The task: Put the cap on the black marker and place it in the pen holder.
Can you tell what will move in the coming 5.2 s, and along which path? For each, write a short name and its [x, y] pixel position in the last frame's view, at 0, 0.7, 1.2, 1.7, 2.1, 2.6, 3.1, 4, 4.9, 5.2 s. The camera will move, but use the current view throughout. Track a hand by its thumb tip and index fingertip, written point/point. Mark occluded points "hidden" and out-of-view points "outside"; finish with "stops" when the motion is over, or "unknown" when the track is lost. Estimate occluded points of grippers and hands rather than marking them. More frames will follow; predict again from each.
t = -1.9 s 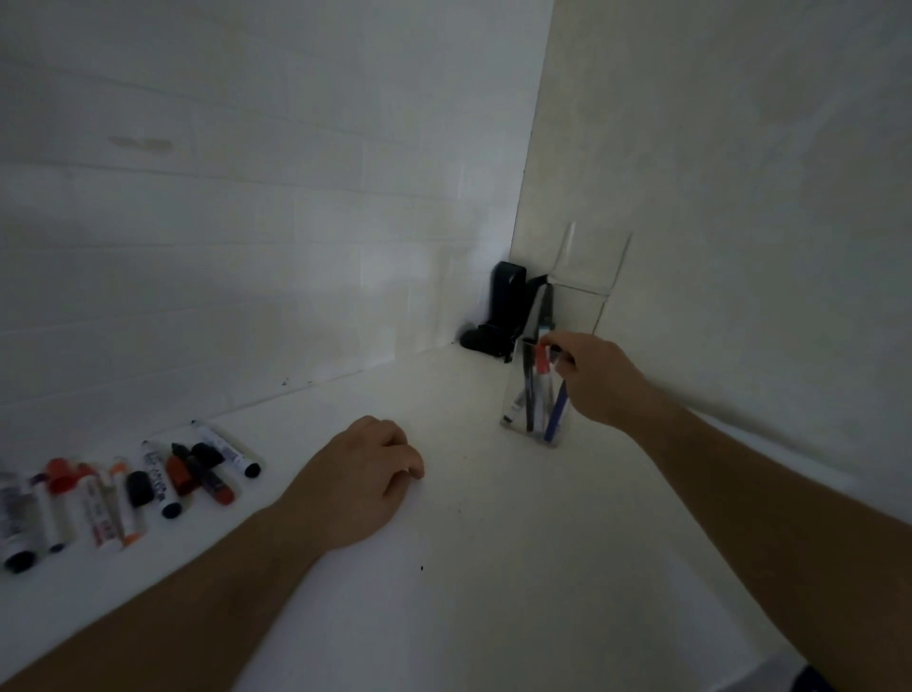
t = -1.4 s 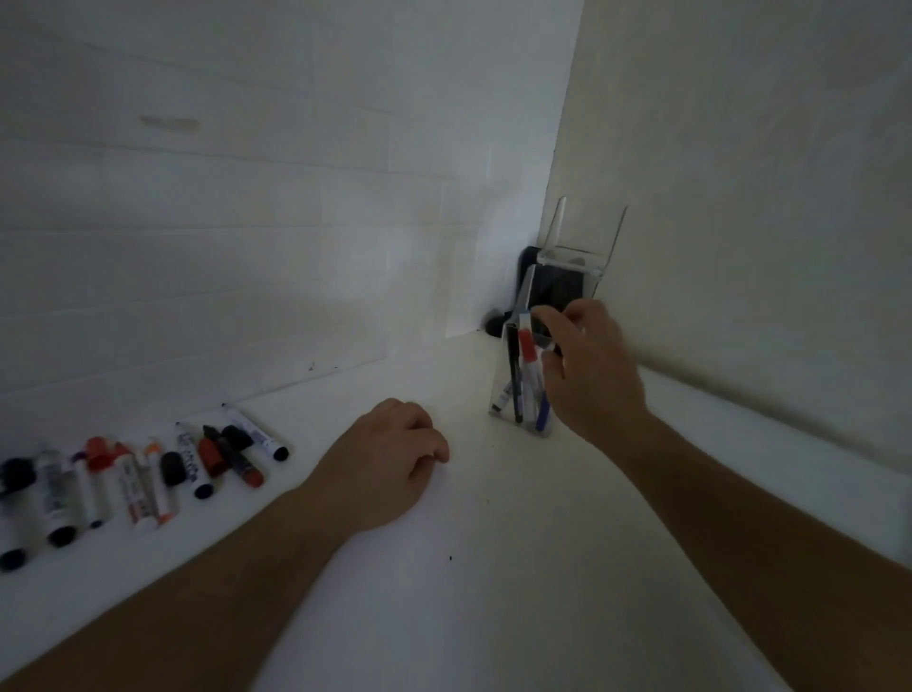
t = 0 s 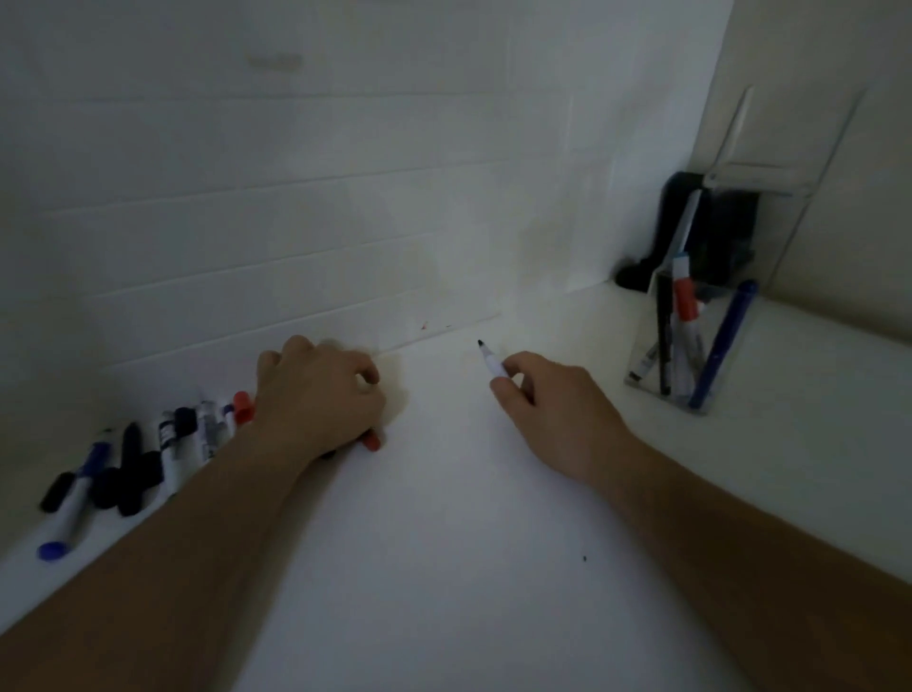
slim white marker with black tip: [499, 370] [516, 352] [515, 356] [512, 368] [506, 379] [498, 386] [502, 385] [721, 268] [702, 338] [702, 338]
black marker cap: hidden [444, 377] [434, 373] [421, 376] [436, 381] [450, 380] [456, 378] [724, 223] [702, 301] [702, 301]
black marker with red end: [368, 437] [368, 437] [368, 437] [368, 437] [368, 437] [368, 437] [368, 437] [368, 437] [368, 437] [339, 417]
left hand: [372, 391]/[375, 379] [452, 388]/[461, 363] [442, 387]/[446, 366] [424, 388]/[446, 365] [437, 392]/[446, 362] [447, 361]/[442, 382] [451, 355]/[449, 380] [512, 445]/[536, 437] [313, 368]/[361, 348] [293, 369]/[336, 347]
right hand: [493, 363]/[503, 384] [516, 355]/[516, 361] [514, 357]/[512, 361] [492, 364]/[496, 366] [484, 379]/[489, 375] [469, 376]/[489, 392] [470, 370]/[477, 374] [719, 250]/[721, 208] [415, 415]/[411, 397] [369, 424]/[364, 391]

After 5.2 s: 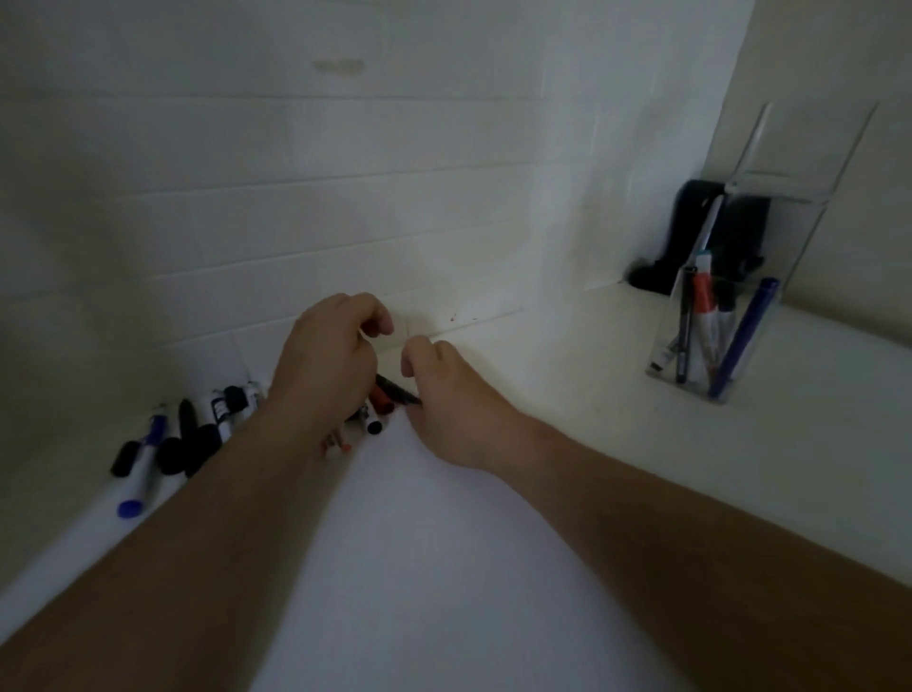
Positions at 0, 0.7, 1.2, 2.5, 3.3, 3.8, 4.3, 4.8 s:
black marker with red end: [398, 392] [530, 375] [540, 349] [526, 374] [611, 276] [753, 274] [724, 335] [724, 335]
dark red marker cap: [380, 402] [396, 387] [424, 345] [479, 368] [610, 238] [752, 236] [720, 299] [720, 299]
left hand: [344, 350]/[385, 331] [413, 405]/[418, 396] [441, 354]/[432, 333] [483, 370]/[484, 372] [508, 398]/[527, 329] [523, 425]/[560, 398] [525, 425]/[556, 416] [365, 335]/[409, 326]
right hand: [412, 405]/[408, 374] [521, 370]/[520, 373] [534, 352]/[520, 341] [499, 372]/[494, 370] [603, 261]/[597, 246] [754, 253]/[762, 208] [725, 310]/[744, 262] [465, 395]/[450, 375]

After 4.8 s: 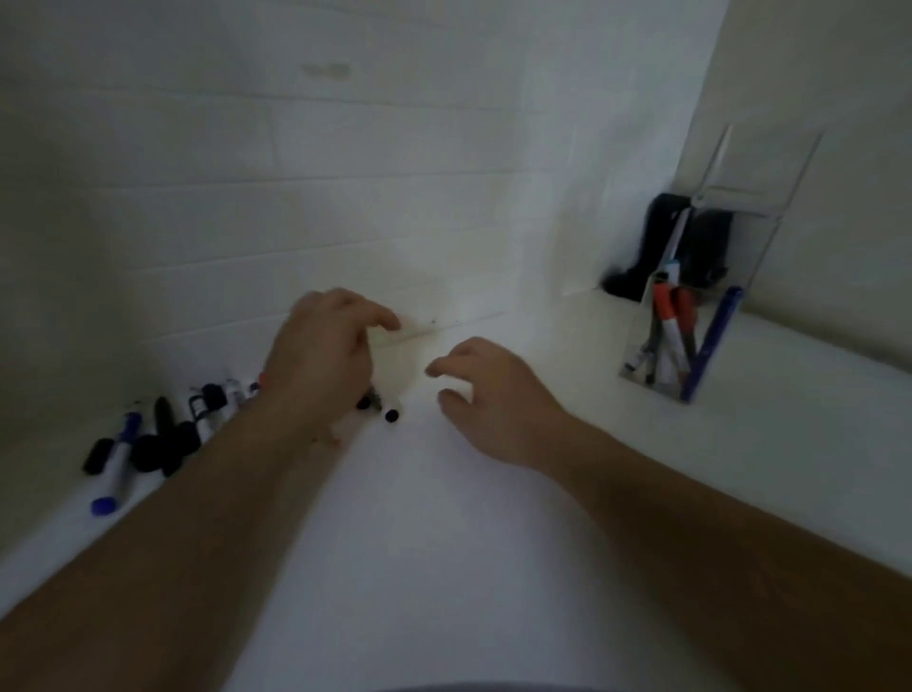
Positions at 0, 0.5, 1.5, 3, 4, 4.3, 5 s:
white printed marker with black tip: [382, 404] [444, 382] [511, 368] [508, 391] [693, 262] [693, 329] [691, 334]
black marker cap: [365, 401] [365, 403] [436, 367] [467, 386] [699, 223] [698, 288] [693, 297]
left hand: [347, 334]/[391, 326] [361, 385]/[374, 375] [434, 379]/[447, 365] [463, 386]/[459, 388] [504, 425]/[525, 413] [499, 425]/[519, 417] [346, 311]/[372, 300]
right hand: [446, 394]/[431, 373] [435, 378]/[464, 381] [486, 371]/[491, 371] [484, 380]/[498, 404] [699, 244]/[709, 230] [688, 288]/[697, 281] [412, 414]/[391, 404]

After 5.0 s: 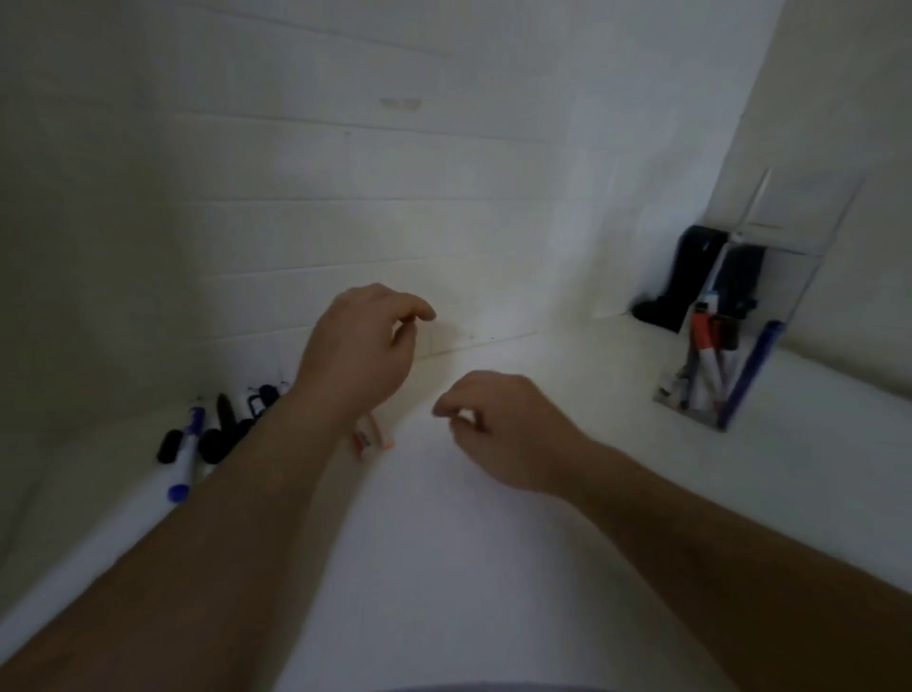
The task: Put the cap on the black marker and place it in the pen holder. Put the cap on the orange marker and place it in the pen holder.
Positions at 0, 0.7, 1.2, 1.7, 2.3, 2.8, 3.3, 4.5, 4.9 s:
thin white and orange marker: [380, 431] [503, 438] [551, 407] [545, 399] [543, 400] [531, 405] [542, 403] [751, 324] [618, 364]
small white marker cap: hidden hidden [446, 394] [470, 398] [504, 397] [504, 401] [516, 398] [751, 284] [711, 297]
clear plastic pen holder: [741, 311] [741, 311] [741, 311] [741, 311] [741, 311] [741, 311] [741, 311] [741, 311] [720, 308]
left hand: [404, 323]/[428, 313] [363, 399]/[383, 386] [441, 401]/[470, 368] [469, 405]/[468, 395] [495, 396]/[501, 392] [491, 400]/[486, 413] [509, 398]/[497, 411] [538, 434]/[566, 399] [538, 436]/[566, 406]
right hand: [461, 424]/[441, 413] [475, 409]/[487, 412] [550, 402]/[566, 399] [528, 395]/[530, 397] [524, 395]/[521, 395] [524, 398]/[528, 408] [527, 394]/[518, 395] [754, 292]/[742, 279] [696, 332]/[703, 325]

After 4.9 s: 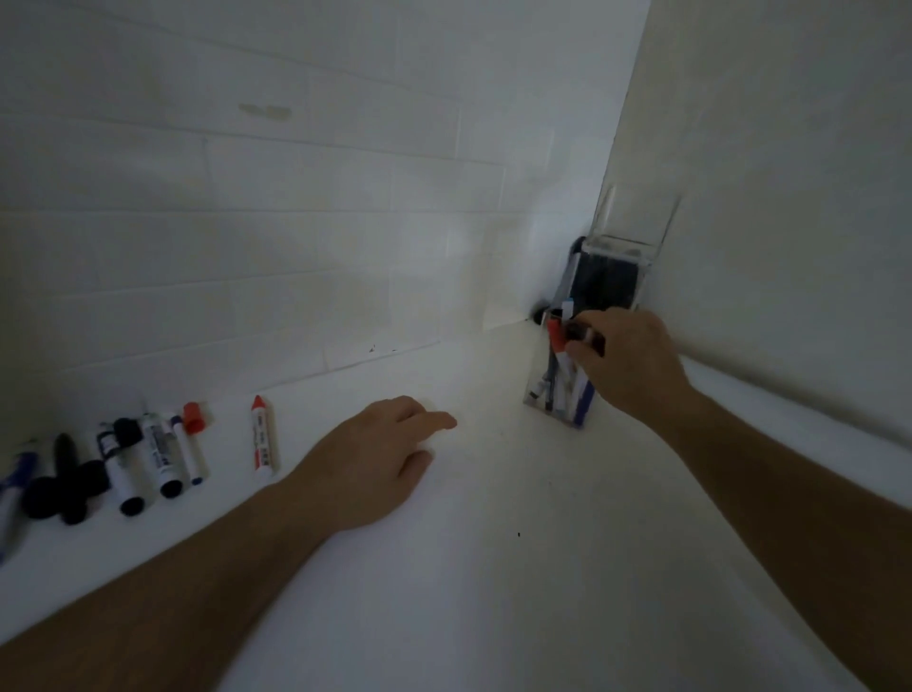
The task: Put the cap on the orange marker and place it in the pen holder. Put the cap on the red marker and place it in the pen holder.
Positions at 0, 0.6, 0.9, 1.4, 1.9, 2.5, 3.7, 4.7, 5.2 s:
small white marker cap: [582, 303] [533, 322] [507, 332] stops
white marker with red tip: [262, 437] [262, 437] [262, 437] [360, 421] [390, 388] [382, 397] [367, 413] [510, 314] hidden
bright red marker cap: [194, 418] [194, 418] [194, 418] [220, 403] [294, 410] [309, 399] [341, 415] [506, 280] hidden
clear plastic pen holder: [591, 314] [510, 303] stops
left hand: [428, 448]/[455, 416] [357, 394]/[385, 393] [182, 363]/[219, 358] [217, 396]/[236, 382] [297, 412]/[318, 383] [295, 406]/[316, 397] [335, 417]/[328, 431] [354, 443]/[373, 414] [345, 445]/[369, 432]
right hand: [571, 337]/[579, 329] [445, 360]/[442, 326] [229, 445]/[224, 438] [359, 426]/[385, 429] [394, 393]/[380, 384] [371, 401]/[367, 391] [353, 414]/[359, 421] [501, 297]/[502, 271] [479, 331]/[482, 302]

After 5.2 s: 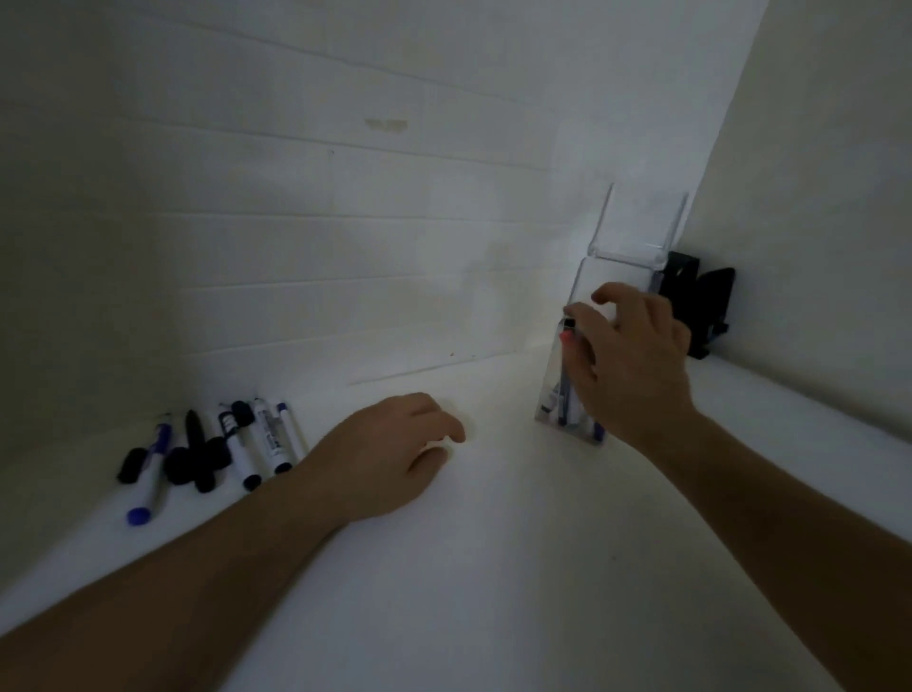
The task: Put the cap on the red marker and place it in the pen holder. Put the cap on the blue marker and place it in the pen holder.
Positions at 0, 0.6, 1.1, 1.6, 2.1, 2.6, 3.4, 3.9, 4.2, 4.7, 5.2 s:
thin white and blue marker: [292, 432] [278, 431] [401, 430] [424, 413] [437, 395] [417, 402] [410, 415] [424, 387] [517, 304] [590, 309] [579, 362]
small white marker cap: hidden hidden hidden hidden [356, 403] [361, 400] [384, 413] [397, 371] [526, 258] [598, 267] hidden
left hand: [437, 447]/[459, 437] [249, 366]/[264, 363] [292, 416]/[288, 405] [335, 397]/[345, 392] [363, 398]/[354, 397] [351, 397]/[371, 401] [371, 416]/[373, 421] [403, 378]/[410, 377] [422, 427]/[439, 408] [425, 433]/[440, 419] [421, 436]/[435, 432]
right hand: [573, 345]/[577, 316] [286, 435]/[308, 454] [405, 428]/[433, 440] [440, 431]/[413, 403] [440, 397]/[414, 387] [410, 404]/[393, 389] [401, 415]/[403, 418] [418, 388]/[407, 385] [514, 283]/[513, 279] [587, 290]/[597, 254] [582, 312]/[578, 320]

